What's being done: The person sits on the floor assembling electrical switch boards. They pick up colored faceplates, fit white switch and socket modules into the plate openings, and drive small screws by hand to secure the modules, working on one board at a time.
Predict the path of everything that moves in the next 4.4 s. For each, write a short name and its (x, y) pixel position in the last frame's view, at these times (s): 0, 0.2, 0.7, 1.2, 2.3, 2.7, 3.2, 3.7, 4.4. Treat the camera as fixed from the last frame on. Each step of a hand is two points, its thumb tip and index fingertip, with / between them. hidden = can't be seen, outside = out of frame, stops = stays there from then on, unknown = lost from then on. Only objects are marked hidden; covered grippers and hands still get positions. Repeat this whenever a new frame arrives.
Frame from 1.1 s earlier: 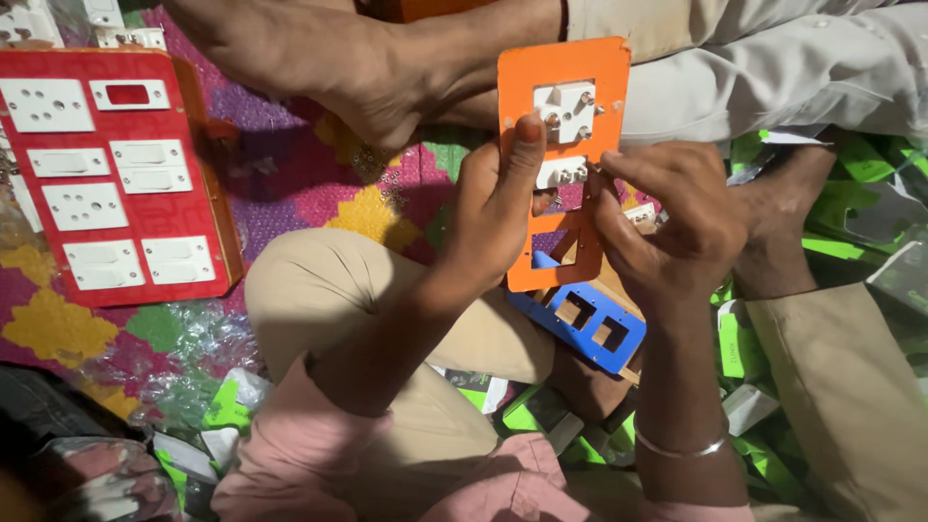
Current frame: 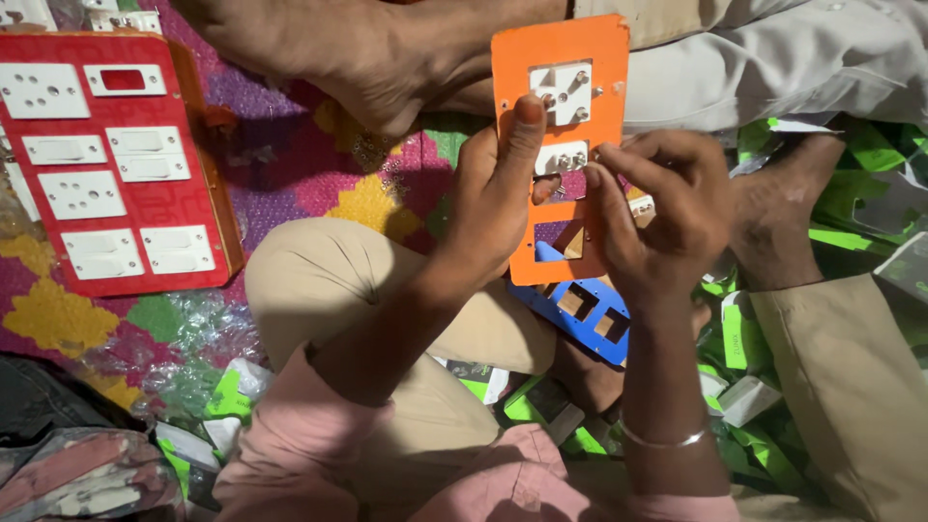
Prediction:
orange faceplate with white modules: (560, 149) (563, 150) (570, 153) (571, 153) (577, 160) (580, 161) (579, 162) (574, 161) (571, 158)
left hand: (522, 110)/(571, 123) (524, 106)/(576, 125) (532, 113)/(584, 141) (540, 115)/(574, 161) (556, 122)/(569, 167) (555, 124)/(587, 155) (552, 126)/(586, 158) (541, 114)/(587, 142) (533, 116)/(583, 139)
right hand: (595, 163)/(612, 151) (594, 164)/(613, 151) (600, 168)/(622, 157) (593, 178)/(623, 159) (602, 195)/(618, 177) (616, 193)/(625, 163) (614, 185)/(625, 160) (594, 186)/(628, 168) (585, 193)/(629, 170)

